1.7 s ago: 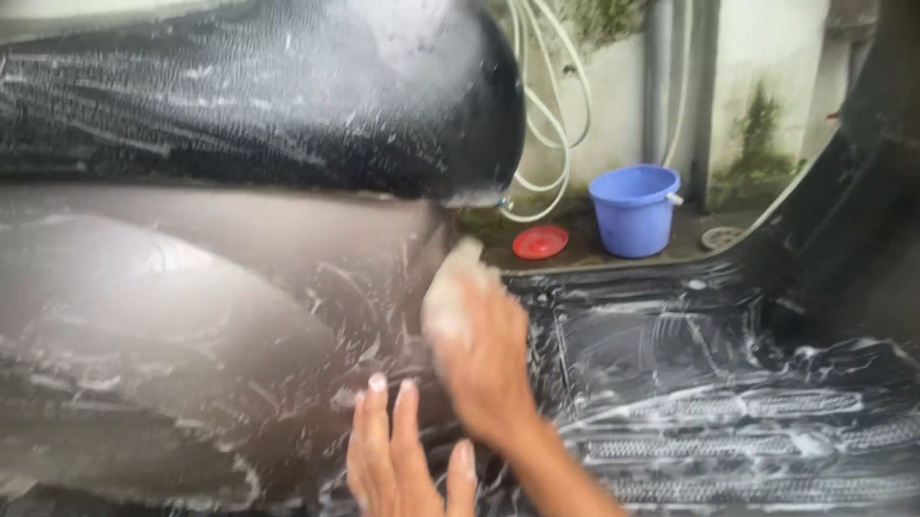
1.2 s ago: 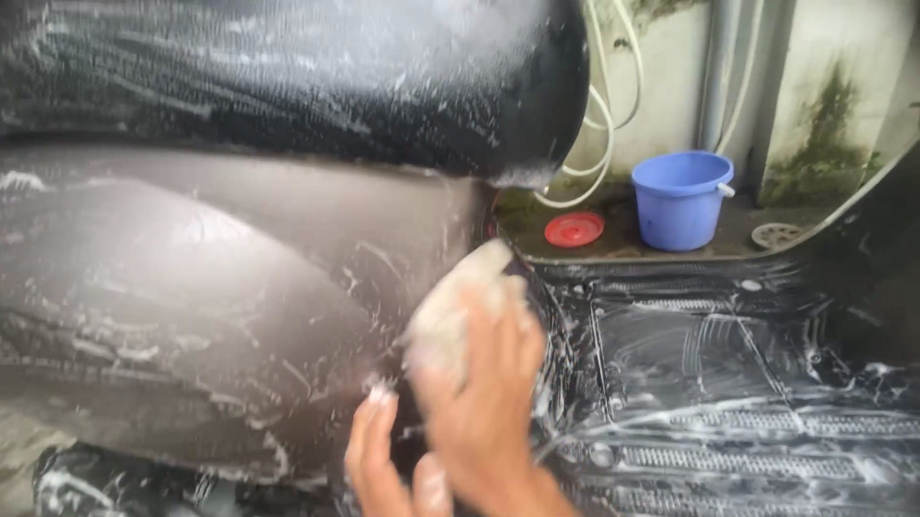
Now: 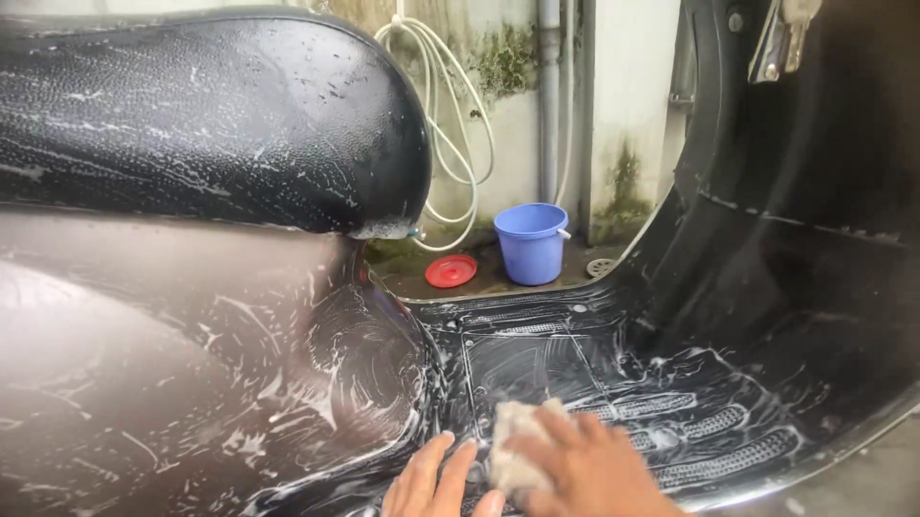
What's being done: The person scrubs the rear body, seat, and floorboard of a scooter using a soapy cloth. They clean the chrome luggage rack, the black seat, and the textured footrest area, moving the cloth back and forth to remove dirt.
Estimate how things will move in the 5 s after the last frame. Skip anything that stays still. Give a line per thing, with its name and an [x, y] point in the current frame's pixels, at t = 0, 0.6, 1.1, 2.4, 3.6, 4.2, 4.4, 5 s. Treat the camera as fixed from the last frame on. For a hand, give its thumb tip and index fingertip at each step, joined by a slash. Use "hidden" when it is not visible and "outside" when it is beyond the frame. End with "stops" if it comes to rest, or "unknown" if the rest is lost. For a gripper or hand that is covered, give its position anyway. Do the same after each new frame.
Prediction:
beige soapy cloth: [520, 445] [606, 388] [725, 363] [562, 417] [564, 374] [566, 367] [499, 384] [602, 389]
left hand: [495, 490]/[468, 442] [511, 483]/[496, 442] [504, 483]/[488, 443] [504, 480]/[486, 439] [498, 489]/[476, 436] stops
right hand: [526, 471]/[517, 415] [588, 416]/[594, 374] [692, 398]/[685, 355] [539, 464]/[563, 374] [547, 405]/[546, 361] [539, 391]/[548, 354] [501, 412]/[491, 374] [601, 423]/[588, 378]

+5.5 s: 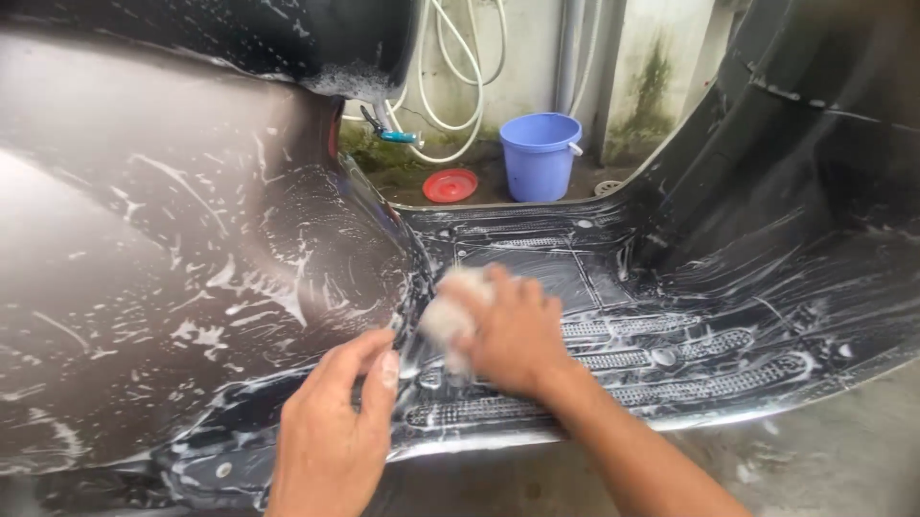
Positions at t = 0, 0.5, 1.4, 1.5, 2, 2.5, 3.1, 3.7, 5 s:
beige soapy cloth: [456, 313] [385, 418] [407, 399] [459, 363] [550, 302] [698, 315] [596, 307] [583, 310] [745, 284]
left hand: [388, 364]/[389, 337] [277, 356]/[328, 349] [281, 375]/[301, 349] [377, 388]/[369, 348] [454, 390]/[439, 367] [454, 388]/[438, 368] [457, 386]/[445, 364] [459, 386]/[450, 368] [451, 390]/[446, 384]
right hand: [456, 338]/[447, 290] [381, 477]/[365, 404] [397, 440]/[374, 391] [456, 388]/[441, 340] [551, 323]/[551, 289] [665, 362]/[678, 304] [582, 332]/[590, 294] [571, 335]/[579, 300] [705, 351]/[741, 284]

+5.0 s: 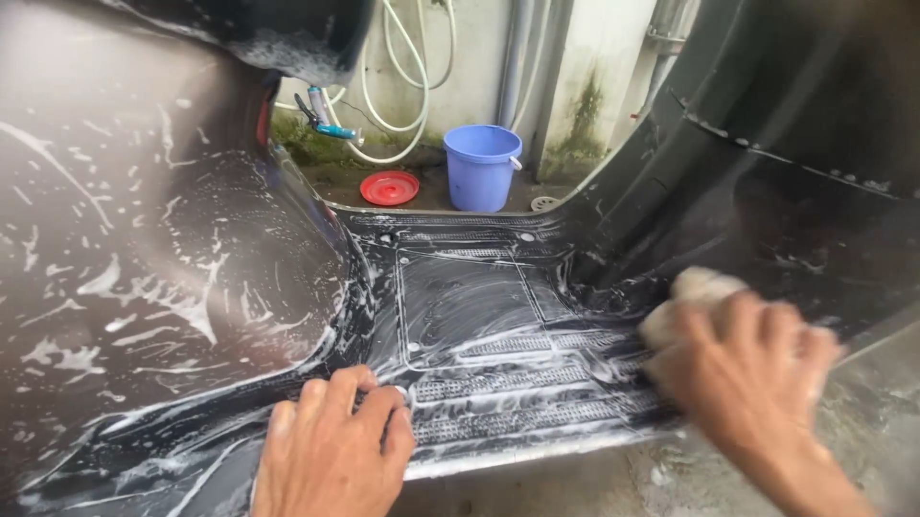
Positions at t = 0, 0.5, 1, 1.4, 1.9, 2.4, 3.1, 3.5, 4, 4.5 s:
beige soapy cloth: [690, 306] [436, 330] [474, 329] [724, 268] [509, 283] [602, 202] [388, 324] [517, 347] [490, 353] [515, 329]
left hand: [399, 415]/[393, 408] [405, 410]/[389, 408] [392, 412]/[383, 408] [398, 416]/[386, 404] [388, 412]/[370, 402] [364, 390]/[360, 401] [390, 399]/[376, 401] [397, 407]/[381, 405] [400, 420]/[392, 411] [401, 423]/[391, 408]
right hand: [652, 370]/[686, 306] [440, 346]/[429, 307] [483, 363]/[464, 319] [696, 308]/[718, 253] [499, 287]/[508, 268] [588, 257]/[610, 190] [391, 346]/[388, 310] [507, 354]/[519, 308] [454, 403]/[465, 317] [467, 352]/[503, 304]

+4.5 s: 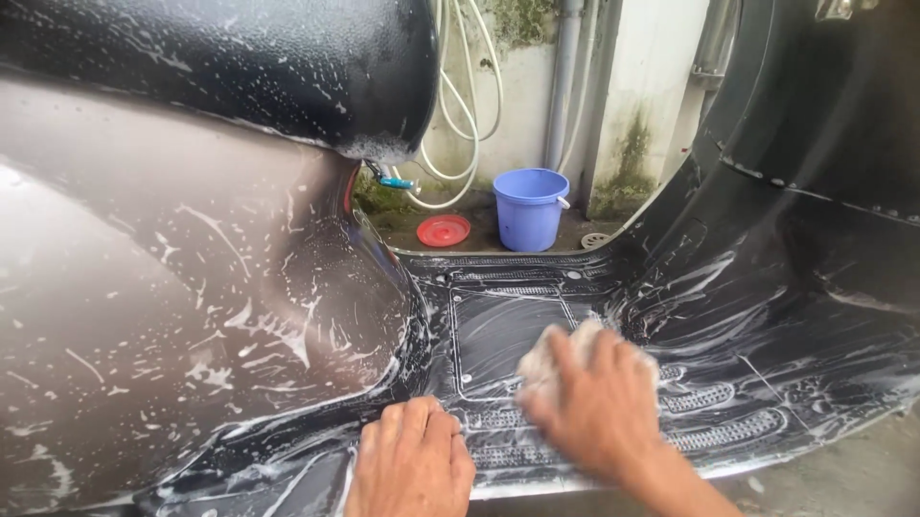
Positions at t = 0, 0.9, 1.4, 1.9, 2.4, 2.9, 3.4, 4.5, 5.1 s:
beige soapy cloth: [565, 360] [542, 355] [489, 320] [560, 309] [589, 380] [532, 411] [466, 335] [556, 341] [615, 397]
left hand: [461, 445]/[453, 431] [462, 446]/[452, 424] [462, 446]/[448, 430] [459, 446]/[448, 429] [464, 447]/[458, 431] [442, 422]/[436, 391] [370, 436]/[369, 431] [471, 440]/[456, 413] [467, 440]/[454, 427]
right hand: [520, 381]/[553, 337] [527, 373]/[549, 335] [468, 342]/[475, 310] [519, 322]/[541, 300] [583, 423]/[579, 381] [520, 469]/[520, 416] [450, 364]/[459, 339] [536, 359]/[548, 338] [595, 437]/[607, 397]

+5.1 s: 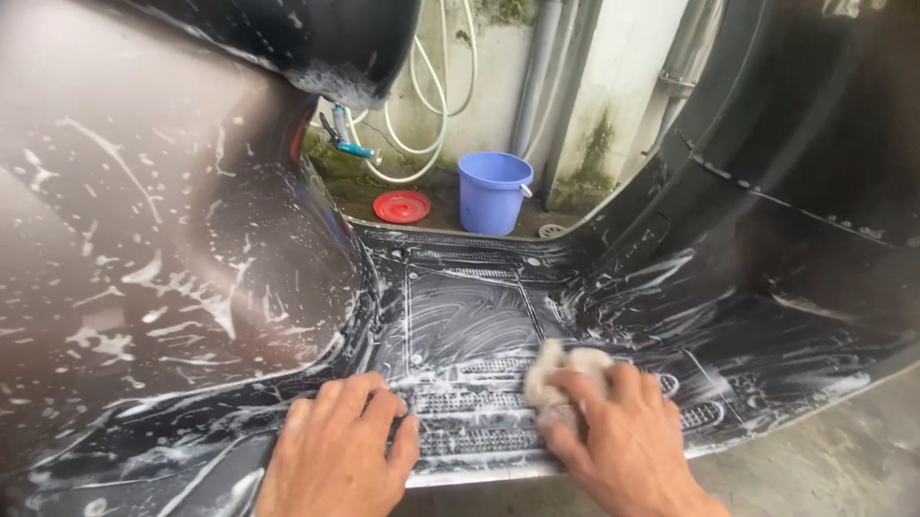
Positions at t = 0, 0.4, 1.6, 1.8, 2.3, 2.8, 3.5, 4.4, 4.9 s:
beige soapy cloth: [565, 382] [624, 354] [627, 344] [589, 276] [524, 316] [579, 324] [702, 342] [514, 355] [472, 398]
left hand: [410, 422]/[396, 408] [409, 420]/[391, 412] [629, 357]/[625, 309] [620, 298]/[592, 260] [519, 317]/[530, 289] [627, 357]/[594, 312] [754, 395]/[757, 361] [532, 377]/[514, 338] [475, 431]/[489, 379]
right hand: [543, 421]/[557, 381] [593, 384]/[619, 354] unknown

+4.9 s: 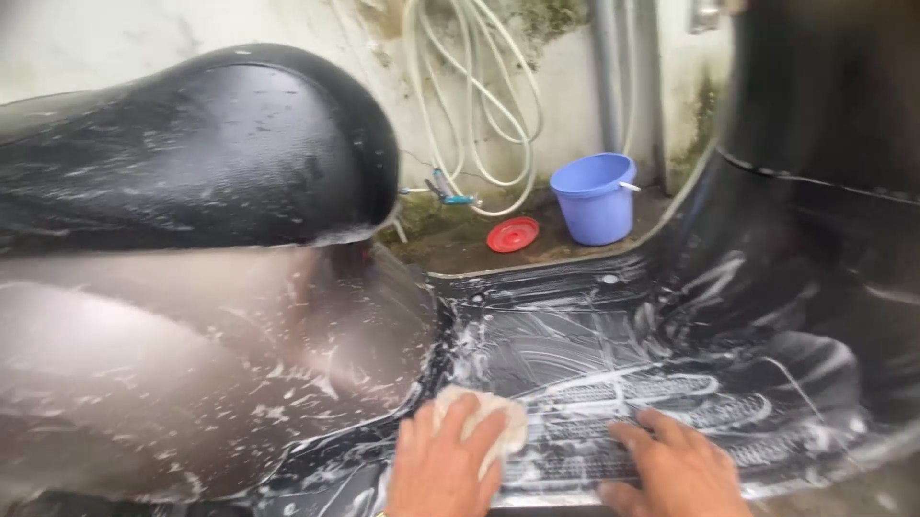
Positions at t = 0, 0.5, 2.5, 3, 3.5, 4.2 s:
beige soapy cloth: [477, 422] [27, 346] [417, 362] [502, 414] [520, 319] [498, 374]
left hand: [481, 449]/[492, 405] [104, 339]/[37, 308] [450, 378]/[452, 357] [530, 468]/[527, 397] [553, 326]/[541, 306] [494, 396]/[515, 367]
right hand: [599, 491]/[613, 418] [570, 488]/[589, 411] [575, 418]/[577, 406] outside/[613, 387] [598, 426]/[629, 386] [623, 408]/[635, 374]

